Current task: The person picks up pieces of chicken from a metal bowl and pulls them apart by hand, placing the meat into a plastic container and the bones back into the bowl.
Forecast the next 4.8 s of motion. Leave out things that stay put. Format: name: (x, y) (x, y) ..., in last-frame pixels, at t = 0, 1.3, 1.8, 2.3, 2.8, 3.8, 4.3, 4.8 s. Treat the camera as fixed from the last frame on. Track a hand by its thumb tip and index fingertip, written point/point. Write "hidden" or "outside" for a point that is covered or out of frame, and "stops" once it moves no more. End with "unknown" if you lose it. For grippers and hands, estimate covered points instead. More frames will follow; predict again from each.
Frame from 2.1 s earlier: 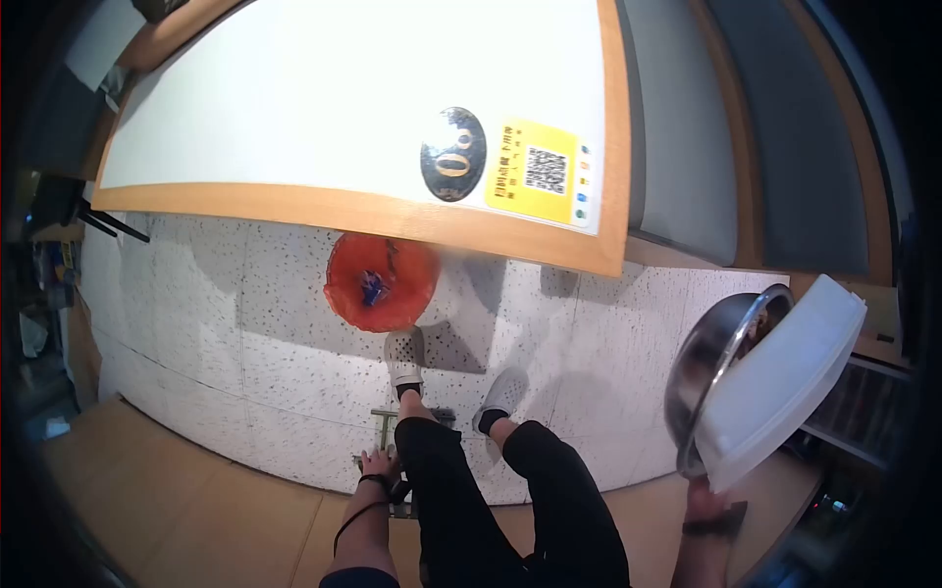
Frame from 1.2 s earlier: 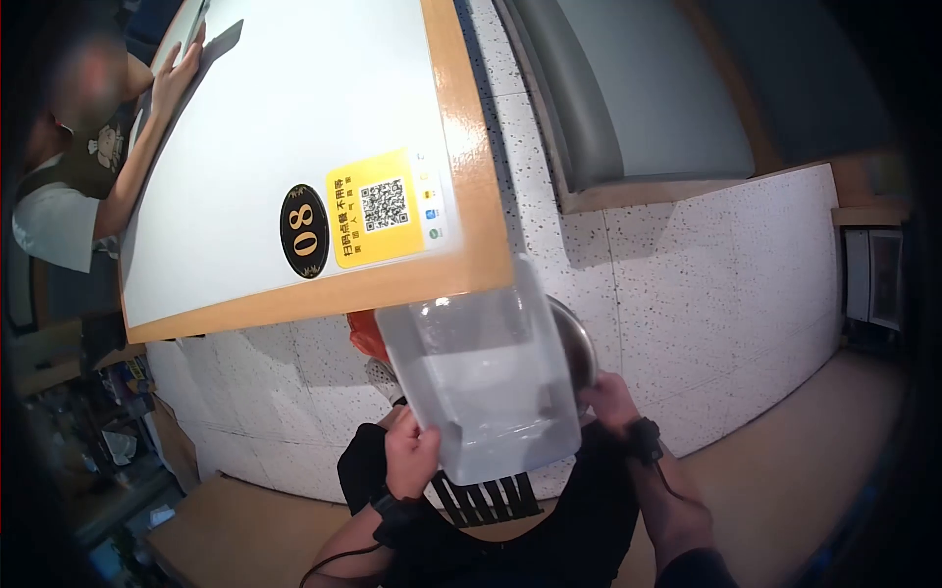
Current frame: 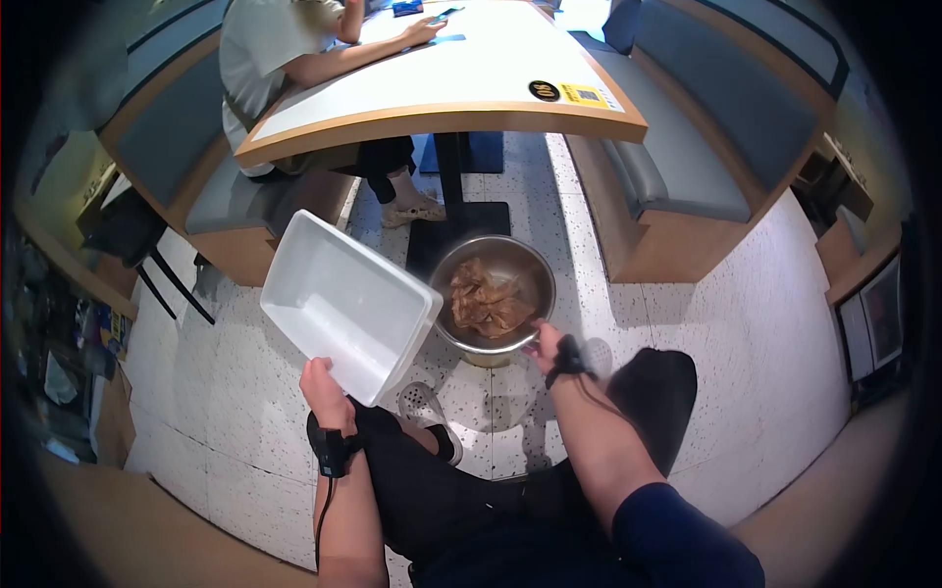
stainless steel bowl: (492, 294) (531, 329) stops
translucent plastic container: (350, 306) (397, 361) (380, 374) (397, 365) (395, 339) (442, 351) (432, 323) (432, 323)
left hand: (322, 361)/(330, 364) (343, 422)/(351, 422) (326, 431)/(333, 435) (340, 412)/(343, 420) (356, 346)/(356, 348) (434, 314)/(414, 304) (472, 280)/(480, 287) (513, 312)/(524, 288)
right hand: (535, 322)/(529, 323) (510, 309)/(478, 241) (474, 386)/(438, 324) (523, 220)/(496, 151) (657, 319)/(645, 303) (613, 292)/(601, 293) (638, 248)/(619, 253) (594, 287)/(579, 291)

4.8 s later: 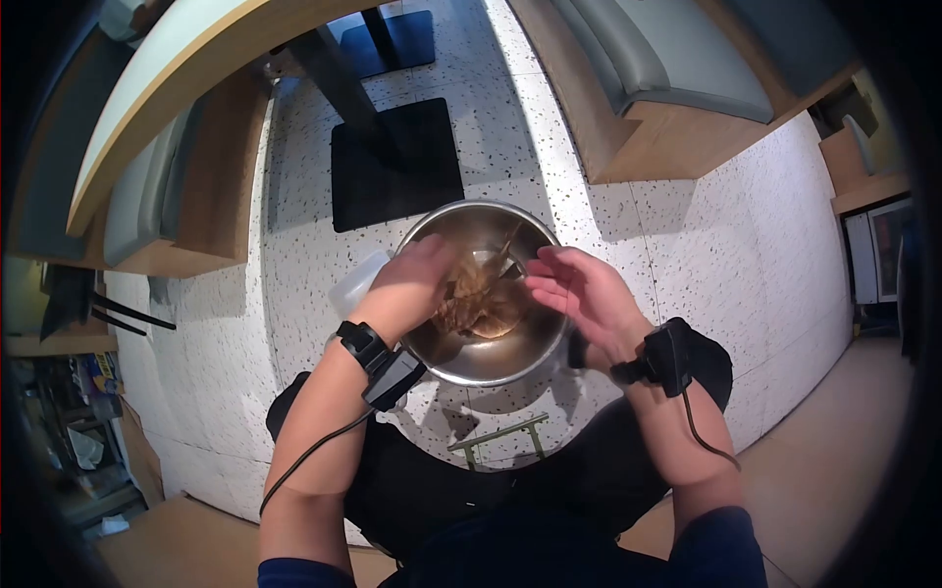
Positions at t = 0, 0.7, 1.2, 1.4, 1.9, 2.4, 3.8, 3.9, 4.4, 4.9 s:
cooked chicken piece: (464, 276) (462, 275) (453, 310) (446, 309) (444, 279) (449, 266) (462, 259) (461, 260) (455, 288) (449, 289)
left hand: (444, 292)/(456, 252) (447, 278)/(453, 247) (446, 318)/(447, 280) (436, 317)/(436, 276) (432, 324)/(418, 249) (435, 314)/(415, 247) (439, 306)/(422, 244) (439, 305)/(423, 246) (449, 310)/(430, 253) (446, 310)/(431, 259)
right hand: (562, 249)/(539, 252) (562, 241)/(544, 243) (461, 295)/(463, 268) (453, 287)/(454, 271) (466, 246)/(459, 248) (481, 247)/(473, 238) (495, 245)/(490, 234) (492, 246)/(489, 236) (470, 283)/(470, 254) (463, 294)/(458, 261)

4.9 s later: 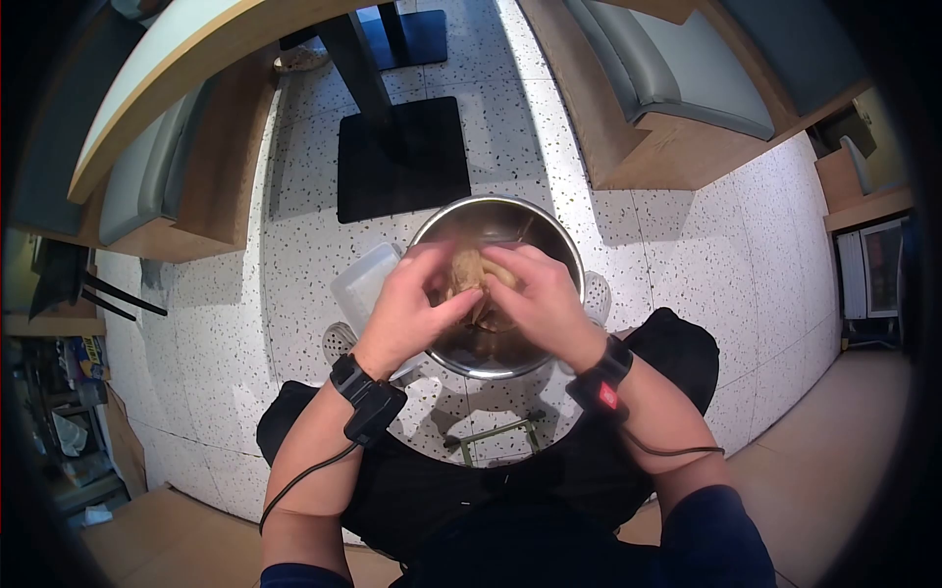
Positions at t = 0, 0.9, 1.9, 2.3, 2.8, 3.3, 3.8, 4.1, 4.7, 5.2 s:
translucent plastic container: (365, 291) (365, 291) (365, 291) (365, 291) (365, 291) (365, 291) (365, 291) (391, 319) (379, 308) (353, 304)
left hand: (470, 298)/(456, 247) (464, 296)/(459, 253) (464, 296)/(456, 249) (464, 295)/(456, 249) (467, 292)/(458, 247) (471, 290)/(458, 246) (474, 289)/(460, 249) (390, 263)/(362, 242) (374, 352)/(365, 347) (304, 333)/(302, 323)
right hand: (490, 281)/(486, 249) (492, 282)/(484, 252) (491, 283)/(483, 251) (489, 282)/(483, 250) (491, 279)/(484, 249) (493, 279)/(488, 250) (508, 271)/(508, 262) (501, 279)/(505, 266) (565, 275)/(567, 277) (564, 273)/(563, 273)

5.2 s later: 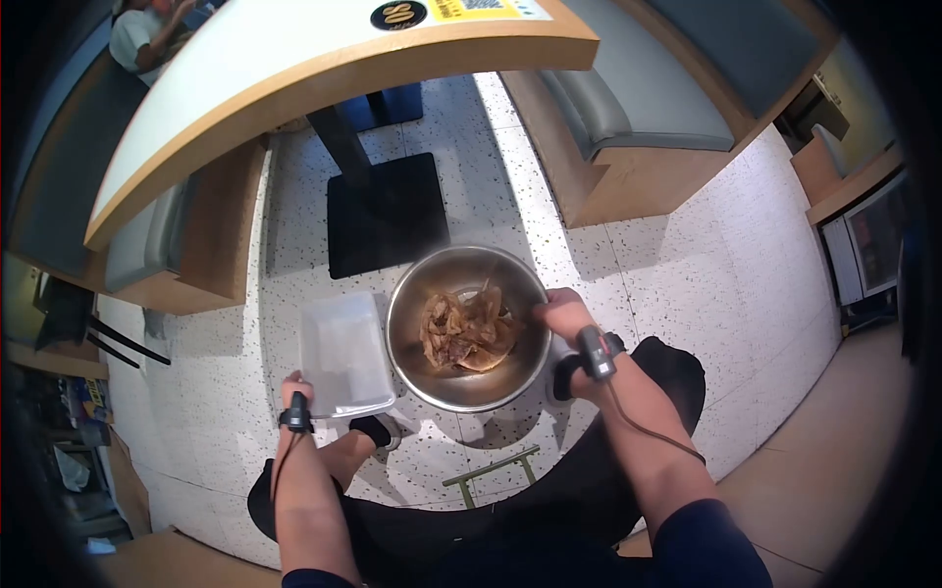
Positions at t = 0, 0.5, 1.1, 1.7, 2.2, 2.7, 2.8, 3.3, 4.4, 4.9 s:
stainless steel bowl: (468, 326) (476, 301) (483, 295) (492, 284) (432, 305) (370, 347) (377, 352) (389, 363) (388, 350) (388, 350)
translucent plastic container: (347, 353) (374, 394) (487, 418) (562, 378) (556, 326) (531, 316) (532, 315) (508, 325) (497, 332) (497, 332)
cooked chicken piece: (447, 322) (447, 322) (447, 322) (447, 322) (447, 322) (447, 322) (447, 322) (447, 322) (358, 300) (392, 307)
left hand: (303, 381)/(301, 371) (348, 374)/(349, 355) (415, 380)/(416, 364) (447, 360)/(441, 349) (354, 378)/(355, 370) (330, 397)/(326, 397) (337, 400)/(334, 399) (362, 405)/(360, 405) (410, 350)/(402, 334) (360, 328)/(357, 330)
right hand: (534, 310)/(535, 310) (564, 287)/(564, 295) (580, 282)/(576, 289) (583, 282)/(582, 289) (528, 276)/(533, 282) (568, 242)/(555, 263) (563, 242)/(552, 261) (538, 255)/(525, 271) (627, 249)/(608, 238) (551, 292)/(574, 270)

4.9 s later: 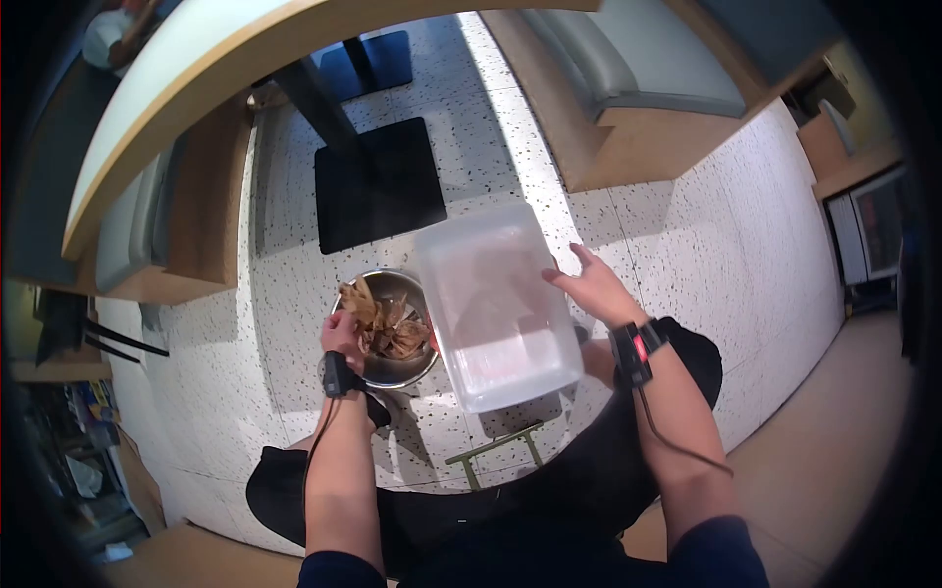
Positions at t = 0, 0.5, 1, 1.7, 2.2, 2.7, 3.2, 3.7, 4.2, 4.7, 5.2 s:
cooked chicken piece: (361, 304) (448, 386) (483, 301) (476, 315) (481, 321) (474, 324) (479, 321) (477, 327) (473, 331) (484, 328) (491, 327)
left hand: (350, 307)/(347, 310) (405, 340)/(403, 305) (487, 334)/(470, 291) (481, 318)/(465, 281) (478, 317)/(472, 288) (472, 324)/(472, 285) (464, 309)/(471, 287) (453, 306)/(465, 287) (469, 322)/(475, 293) (467, 330)/(477, 292) (483, 342)/(485, 298)
right hand: (553, 265)/(578, 240) (513, 332)/(510, 280) (509, 293)/(507, 266) (497, 304)/(492, 283) (497, 311)/(495, 287) (496, 319)/(489, 291) (479, 324)/(485, 284) (491, 317)/(485, 287) (495, 327)/(477, 303) (493, 299)/(494, 289) (494, 290)/(499, 285)

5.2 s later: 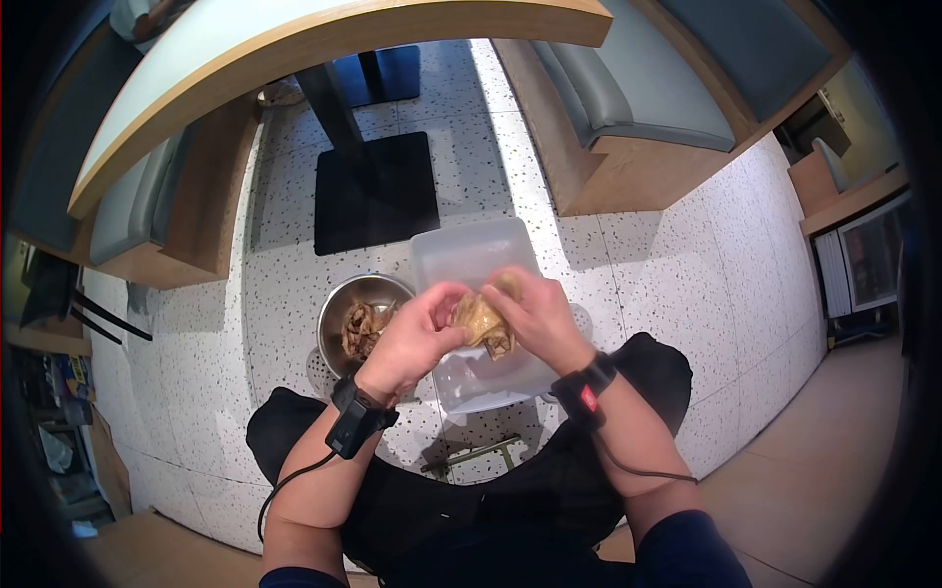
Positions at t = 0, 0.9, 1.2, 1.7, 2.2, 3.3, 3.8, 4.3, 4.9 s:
cooked chicken piece: (484, 318) (495, 316) (493, 316) (492, 324) (501, 340) (507, 354) (526, 320) (534, 301) (538, 291)
left hand: (473, 339)/(477, 298) (480, 338)/(480, 300) (475, 327)/(471, 293) (474, 345)/(474, 312) (465, 355)/(477, 325) (454, 365)/(474, 351) (420, 365)/(438, 348) (354, 319)/(351, 300) (516, 364)/(513, 364)
right hand: (487, 291)/(492, 287) (492, 281)/(501, 285) (493, 277)/(496, 278) (485, 287)/(491, 286) (485, 300)/(490, 309) (486, 335)/(495, 335) (515, 304)/(522, 301) (530, 274)/(534, 284) (545, 262)/(542, 269)

